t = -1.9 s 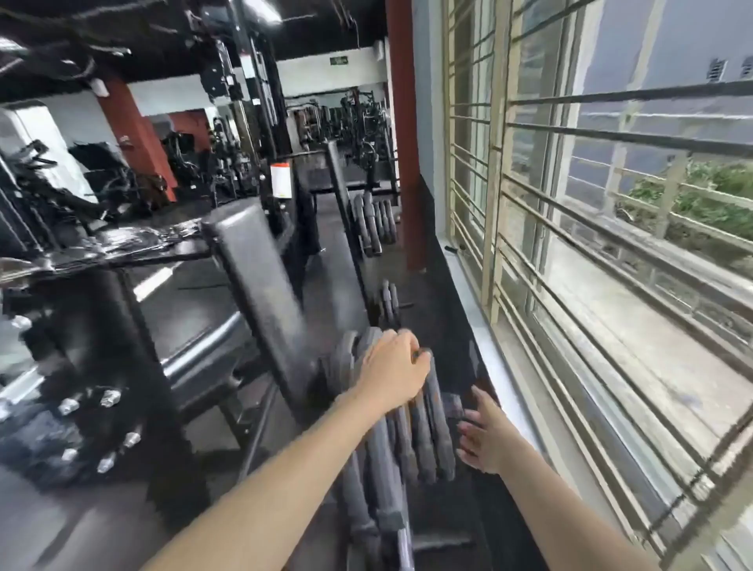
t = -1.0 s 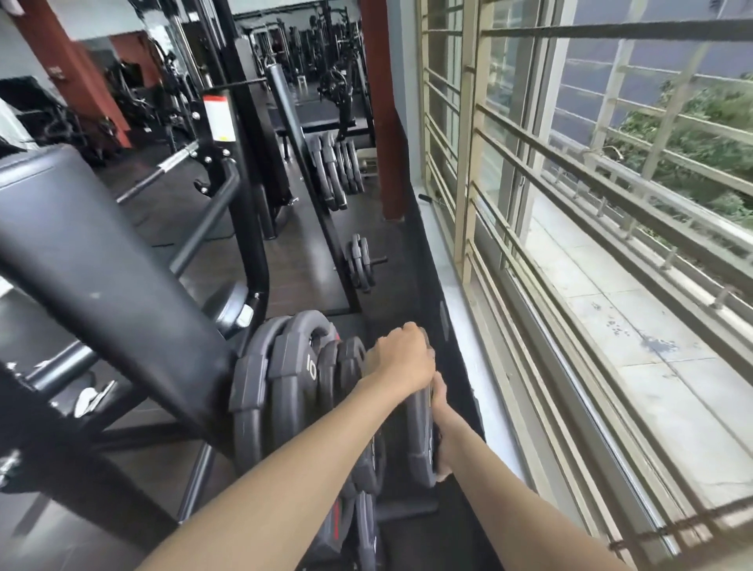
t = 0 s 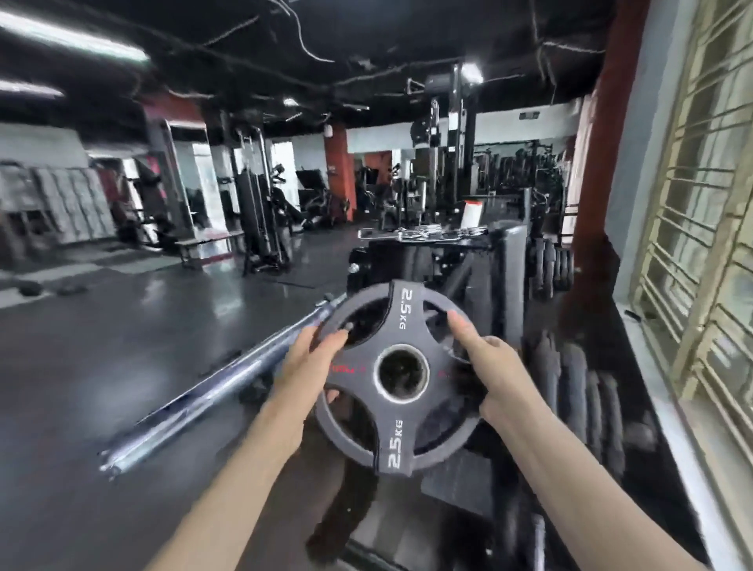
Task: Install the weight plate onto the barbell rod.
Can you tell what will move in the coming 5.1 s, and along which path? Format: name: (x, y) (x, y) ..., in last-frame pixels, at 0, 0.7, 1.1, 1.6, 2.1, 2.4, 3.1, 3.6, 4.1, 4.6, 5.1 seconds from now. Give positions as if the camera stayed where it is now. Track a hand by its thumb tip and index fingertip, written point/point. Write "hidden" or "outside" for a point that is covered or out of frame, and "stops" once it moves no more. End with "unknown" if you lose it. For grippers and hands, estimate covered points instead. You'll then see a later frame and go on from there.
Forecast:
black 2.5 kg weight plate: (401, 374) (79, 476) (81, 474) (144, 431) (220, 378) (247, 363) (307, 321) stops
left hand: (344, 332)/(334, 320) (17, 404)/(55, 417) (46, 385)/(96, 422) (106, 330)/(156, 376) (200, 321)/(220, 342) (228, 307)/(245, 320) (291, 270)/(292, 292) (299, 265)/(302, 262) (522, 309)/(526, 316) (626, 367)/(604, 372) (605, 382)/(591, 385)
right hand: (445, 313)/(452, 347) (123, 387)/(174, 414) (91, 393)/(144, 415) (148, 364)/(174, 385) (225, 329)/(244, 338) (262, 317)/(276, 329) (321, 286)/(333, 296) (372, 298)/(373, 307) (606, 348)/(595, 347) (628, 424)/(610, 457) (628, 411)/(594, 458)

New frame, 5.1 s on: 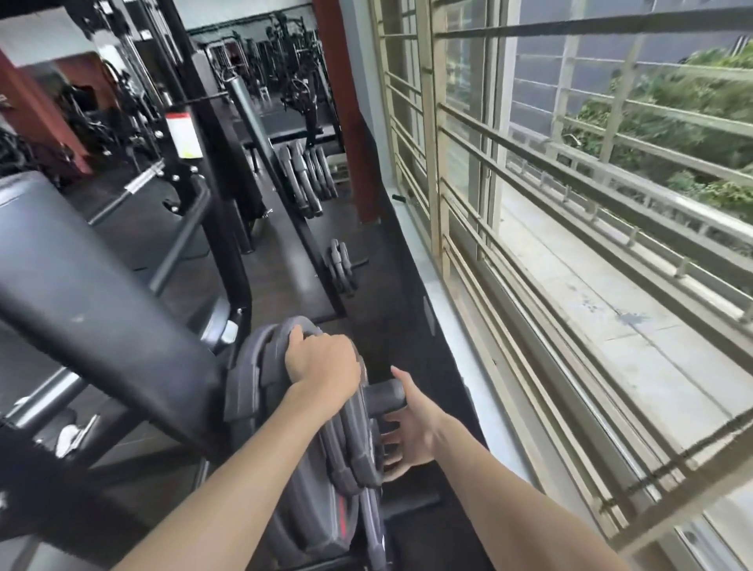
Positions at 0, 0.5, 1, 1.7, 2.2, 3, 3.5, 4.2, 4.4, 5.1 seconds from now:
black 2.5 kg weight plate: (361, 418) (410, 404) (414, 340) outside hidden hidden hidden outside outside outside
left hand: (346, 353)/(337, 359) (398, 348)/(398, 338) (380, 295)/(371, 245) unknown
right hand: (382, 370)/(374, 425) (412, 359)/(406, 427) (444, 307)/(415, 348) outside unknown

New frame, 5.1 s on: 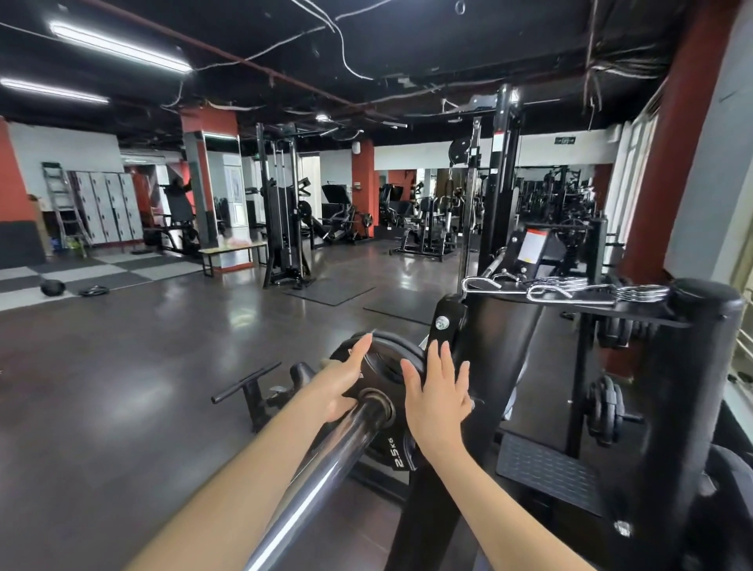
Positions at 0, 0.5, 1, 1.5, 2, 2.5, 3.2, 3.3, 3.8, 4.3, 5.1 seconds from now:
black 2.5 kg weight plate: outside outside outside outside outside outside outside outside (691, 535) outside outside
left hand: (368, 332)/(331, 362) (367, 338)/(335, 359) (524, 438)/(531, 453) outside outside outside outside outside (553, 432)/(556, 457) outside outside
right hand: (407, 359)/(431, 339) (422, 359)/(438, 350) (637, 461)/(613, 461) outside outside outside outside outside (734, 453)/(752, 500) (370, 517)/(412, 563) outside

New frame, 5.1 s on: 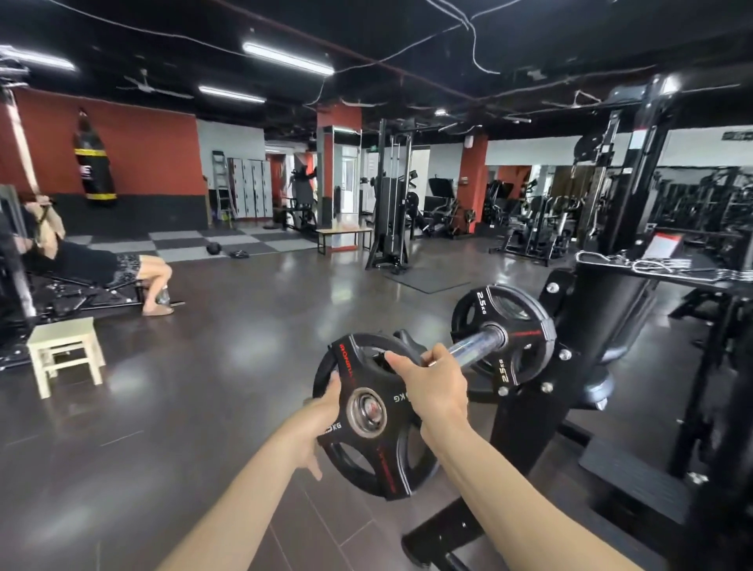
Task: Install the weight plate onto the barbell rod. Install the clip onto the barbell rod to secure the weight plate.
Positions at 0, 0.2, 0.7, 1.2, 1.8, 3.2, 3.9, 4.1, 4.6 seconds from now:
black 2.5 kg weight plate: (369, 413) (368, 415) (402, 393) (464, 354) (489, 341) stops
silver spring collar clip: (629, 263) (629, 263) (629, 263) (629, 263) (629, 263) (617, 257) (554, 260) (572, 268) (546, 263)
left hand: (335, 369)/(324, 403) (343, 342)/(363, 393) (397, 326)/(397, 373) (469, 294)/(446, 330) (486, 290)/(466, 326) (596, 258)/(595, 256) (549, 280)/(548, 283) (561, 302)/(561, 284) (515, 235)/(518, 260)
right hand: (391, 352)/(421, 374) (389, 354)/(418, 376) (425, 349)/(441, 353) (491, 328)/(513, 305) (512, 313)/(525, 292) (658, 327)/(638, 326) (549, 267)/(539, 274) (540, 282)/(532, 278) (556, 289)/(546, 300)

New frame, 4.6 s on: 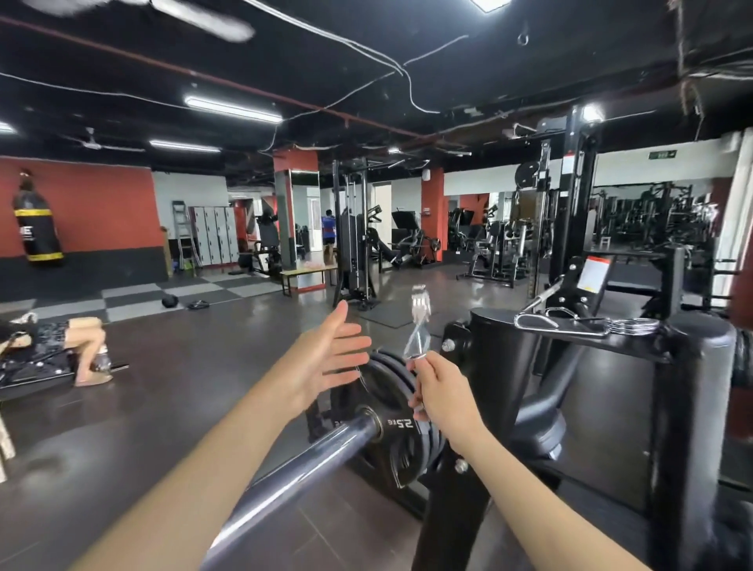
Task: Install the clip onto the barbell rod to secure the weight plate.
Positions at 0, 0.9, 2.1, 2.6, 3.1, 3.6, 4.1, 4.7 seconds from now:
silver spring collar clip: (419, 324) (157, 454) outside outside outside outside outside outside
left hand: (348, 304)/(366, 331) (176, 384)/(206, 409) (126, 556)/outside (164, 535)/outside (177, 532)/outside (167, 534)/outside (156, 545)/outside (213, 525)/(229, 555)
right hand: (423, 360)/(410, 377) (171, 536)/(254, 423) outside outside outside outside outside outside

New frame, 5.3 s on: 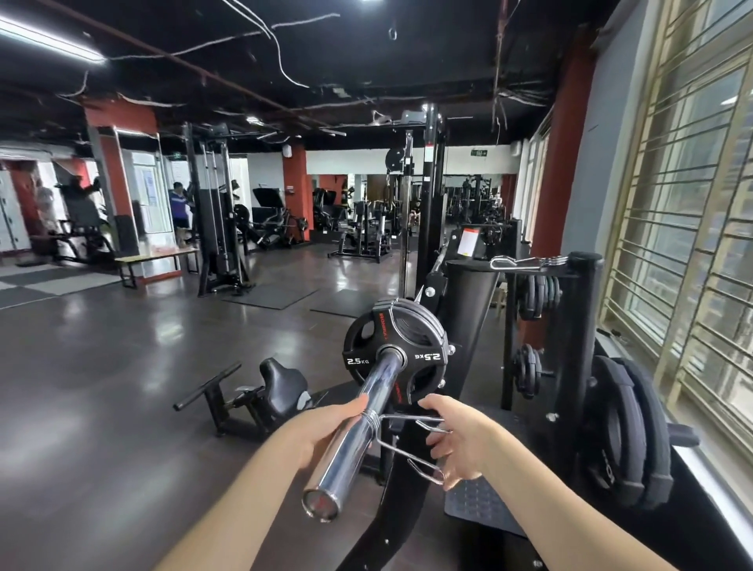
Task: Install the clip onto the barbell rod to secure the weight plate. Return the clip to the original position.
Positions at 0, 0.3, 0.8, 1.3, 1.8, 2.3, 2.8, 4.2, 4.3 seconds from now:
silver spring collar clip: (402, 436) (400, 436) (409, 407) (417, 375) stops
silver spring collar clip: (532, 263) (532, 263) (532, 263) (532, 263) (532, 263) (532, 263) (532, 263) (515, 247) (501, 248)
left hand: (377, 403)/(359, 417) (377, 402)/(373, 433) (389, 371)/(379, 395) (405, 346)/(402, 364) (404, 337)/(382, 370) (409, 312)/(381, 291) (410, 313)/(382, 294) (475, 276)/(477, 276) (461, 281)/(463, 276)
right hand: (414, 412)/(429, 438) (424, 427)/(422, 480) (442, 409)/(431, 437) (448, 375)/(443, 387) (451, 359)/(447, 369) (418, 327)/(433, 310) (421, 326)/(435, 313) (484, 278)/(479, 282) (468, 279)/(460, 282)

